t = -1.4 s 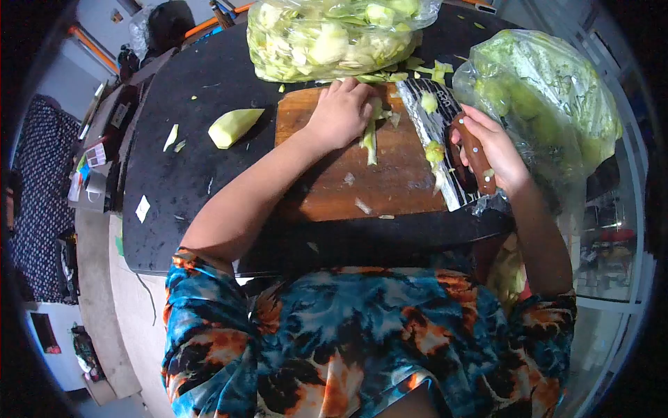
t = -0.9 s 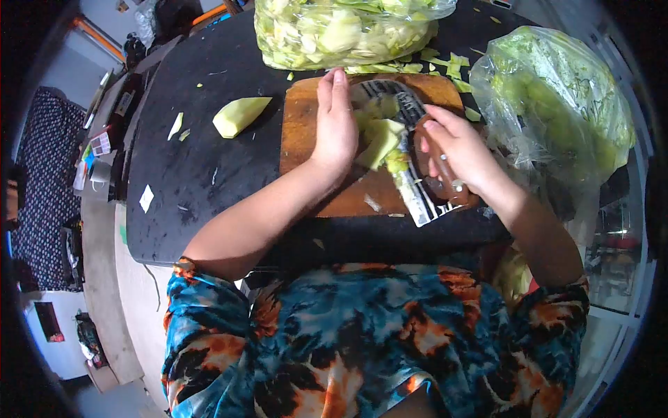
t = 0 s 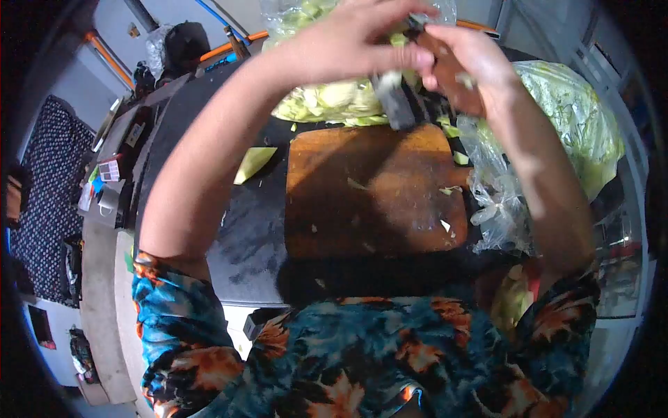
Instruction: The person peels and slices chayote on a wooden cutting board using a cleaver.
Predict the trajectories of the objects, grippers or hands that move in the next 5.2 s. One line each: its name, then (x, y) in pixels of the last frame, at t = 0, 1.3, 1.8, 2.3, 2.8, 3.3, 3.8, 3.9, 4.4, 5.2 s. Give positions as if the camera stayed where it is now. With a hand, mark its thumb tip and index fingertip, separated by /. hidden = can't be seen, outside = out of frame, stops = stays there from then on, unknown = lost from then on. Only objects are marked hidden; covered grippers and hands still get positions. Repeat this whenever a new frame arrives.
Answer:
striped cleaver with wooden handle: (407, 68) (419, 154) (444, 198) (429, 185) (419, 204) (468, 177) (458, 219) (459, 221) (470, 198) (449, 174)
peeled chayote, larger piece: (252, 163) (248, 163) (363, 200) (379, 207) (380, 208) (371, 205) (371, 205) (371, 205) (371, 205) (384, 222)
small pale chayote scrap: hidden hidden hidden hidden hidden hidden (437, 178) (433, 156) hidden hidden
left hand: (434, 68)/(433, 5) (255, 177)/(245, 152) (362, 216)/(352, 167) (380, 227)/(371, 175) (379, 226)/(371, 176) (395, 167)/(391, 146) (437, 182)/(434, 173) (422, 149)/(424, 149) outside (377, 234)/(388, 207)
right hand: (422, 27)/(414, 47) (458, 167)/(457, 137) (461, 197)/(462, 188) (449, 180)/(437, 135) (428, 196)/(413, 162) (493, 224)/(497, 201) (483, 250)/(481, 241) (486, 253)/(486, 242) (502, 240)/(512, 218) (476, 189)/(473, 160)

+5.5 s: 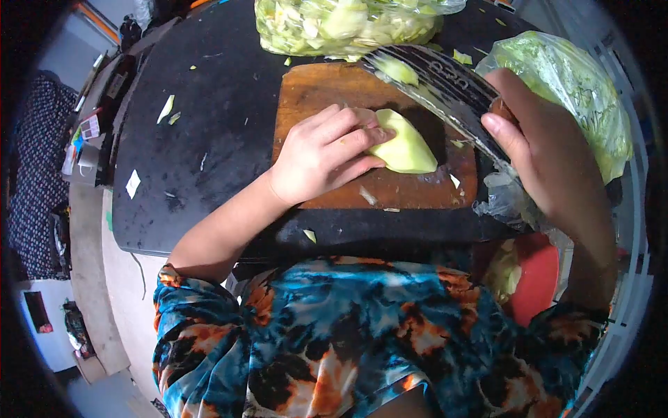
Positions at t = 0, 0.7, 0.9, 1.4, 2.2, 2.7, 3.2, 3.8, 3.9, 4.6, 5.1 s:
striped cleaver with wooden handle: (454, 99) (452, 120) (465, 121) (461, 100) (451, 106) (438, 121) (445, 129) (437, 69) (511, 52) (399, 90) (390, 83)
peeled chayote, larger piece: (401, 144) (406, 142) (424, 138) (436, 135) (432, 137) (425, 144) (430, 137) (389, 133) (379, 137) (326, 90) (301, 91)
left hand: (374, 165)/(384, 136) (395, 164)/(393, 112) (413, 153)/(414, 117) (429, 148)/(422, 115) (424, 148)/(418, 118) (421, 158)/(414, 123) (418, 152)/(416, 108) (391, 155)/(389, 107) (375, 160)/(380, 117) (339, 77)/(325, 49) (319, 77)/(301, 53)
right hand: (493, 116)/(488, 86) (485, 127)/(491, 111) (490, 124)/(493, 111) (492, 97)/(496, 90) (474, 98)/(477, 90) (442, 118)/(452, 116) (437, 114)/(438, 91) (470, 31)/(456, 41) (570, 10)/(549, 18) (432, 70)/(417, 64) (434, 83)/(417, 55)

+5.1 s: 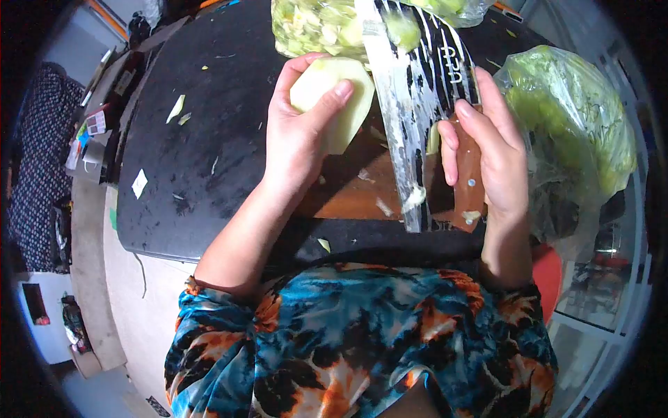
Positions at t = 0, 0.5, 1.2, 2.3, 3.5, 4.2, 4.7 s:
striped cleaver with wooden handle: (420, 99) (428, 119) (435, 121) (457, 124) (409, 168) (435, 110) (487, 99)
peeled chayote, larger piece: (334, 102) (332, 98) (342, 123) (340, 165) (364, 98) (338, 107) (350, 102)
left hand: (348, 88)/(328, 61) (333, 89)/(327, 58) (352, 143)/(373, 87) (333, 178)/(374, 122) (364, 112)/(353, 96) (376, 111)/(329, 72) (368, 114)/(342, 63)
right hand: (463, 103)/(446, 72) (466, 140)/(463, 91) (457, 109)/(463, 128) (454, 172)/(446, 164) (427, 246)/(422, 184) (470, 171)/(462, 126) (501, 135)/(486, 112)

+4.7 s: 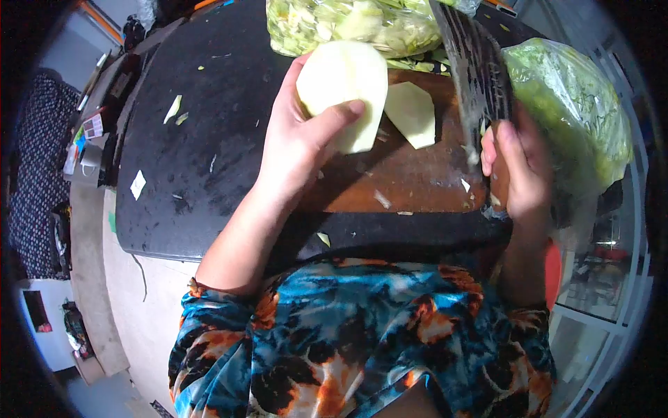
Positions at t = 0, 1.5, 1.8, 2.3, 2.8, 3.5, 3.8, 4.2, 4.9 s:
striped cleaver with wooden handle: (480, 89) (443, 126) (446, 126) (459, 128) (456, 141) (466, 128) (479, 117) (466, 119) (444, 129)
peeled chayote, larger piece: (344, 94) (325, 99) (343, 99) (353, 114) (358, 123) (351, 113) (348, 111) (352, 119) (353, 122)
left hand: (363, 104)/(337, 57) (276, 59)/(328, 68) (348, 86)/(340, 62) (362, 93)/(357, 81) (345, 82)/(362, 88) (337, 87)/(341, 71) (325, 82)/(339, 64) (333, 90)/(346, 74) (336, 82)/(356, 82)
right hand: (495, 123)/(480, 101) (487, 152)/(477, 128) (483, 148)/(479, 126) (506, 141)/(496, 107) (502, 138)/(486, 130) (525, 153)/(519, 110) (538, 169)/(537, 122) (520, 162)/(519, 115) (492, 143)/(473, 118)

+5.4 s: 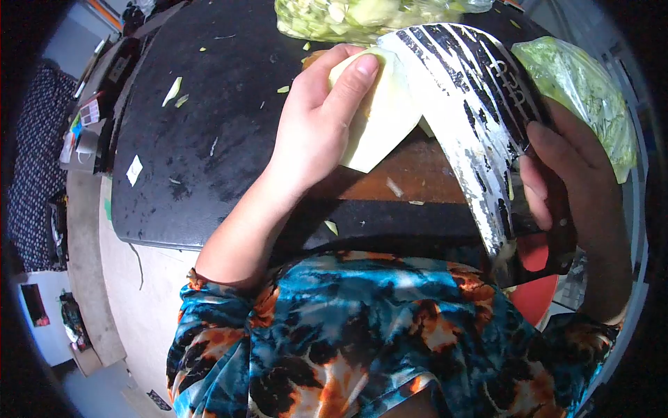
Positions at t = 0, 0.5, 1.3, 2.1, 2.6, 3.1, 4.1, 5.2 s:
striped cleaver with wooden handle: (475, 125) (458, 124) (448, 104) (437, 109) (419, 117) (389, 111) (445, 23) (474, 48)
peeled chayote, larger piece: (379, 107) (370, 104) (368, 103) (360, 97) (356, 96) (342, 86) (469, 125) (506, 119)
left hand: (370, 62)/(381, 68) (362, 58)/(372, 68) (386, 74)/(394, 73) (372, 60)/(385, 67) (360, 56)/(377, 62) (334, 54)/(359, 56) (415, 78)/(411, 65) (427, 67)/(412, 60)
right hand: (533, 123)/(508, 110) (504, 128)/(480, 112) (499, 101)/(481, 104) (496, 92)/(472, 118) (487, 88)/(469, 175) (452, 104)/(420, 140) (448, 157)/(441, 103) (496, 122)/(480, 86)

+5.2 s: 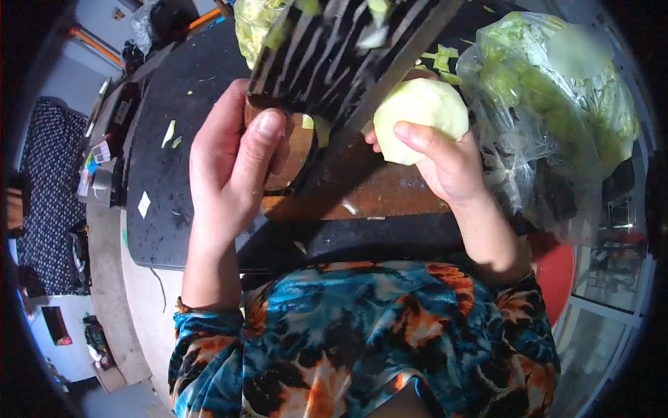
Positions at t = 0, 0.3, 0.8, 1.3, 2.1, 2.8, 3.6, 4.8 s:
striped cleaver with wooden handle: (339, 63) (336, 59) (372, 69) (379, 80) (367, 78) (373, 77) (379, 82) (305, 101)
peeled chayote, larger piece: (421, 120) (422, 119) (426, 122) (423, 121) (423, 122) (435, 116) (442, 108) (375, 83)
left hand: (274, 110)/(283, 100) (273, 111)/(283, 100) (304, 129)/(288, 106) (313, 139)/(294, 96) (331, 120)/(318, 89) (341, 111)/(338, 96) (358, 105)/(360, 101) (273, 90)/(285, 96)
right hand: (401, 127)/(389, 92) (400, 127)/(393, 93) (396, 130)/(397, 97) (390, 135)/(390, 105) (410, 109)/(401, 82) (432, 100)/(421, 75) (448, 87)/(430, 67) (395, 127)/(374, 72)

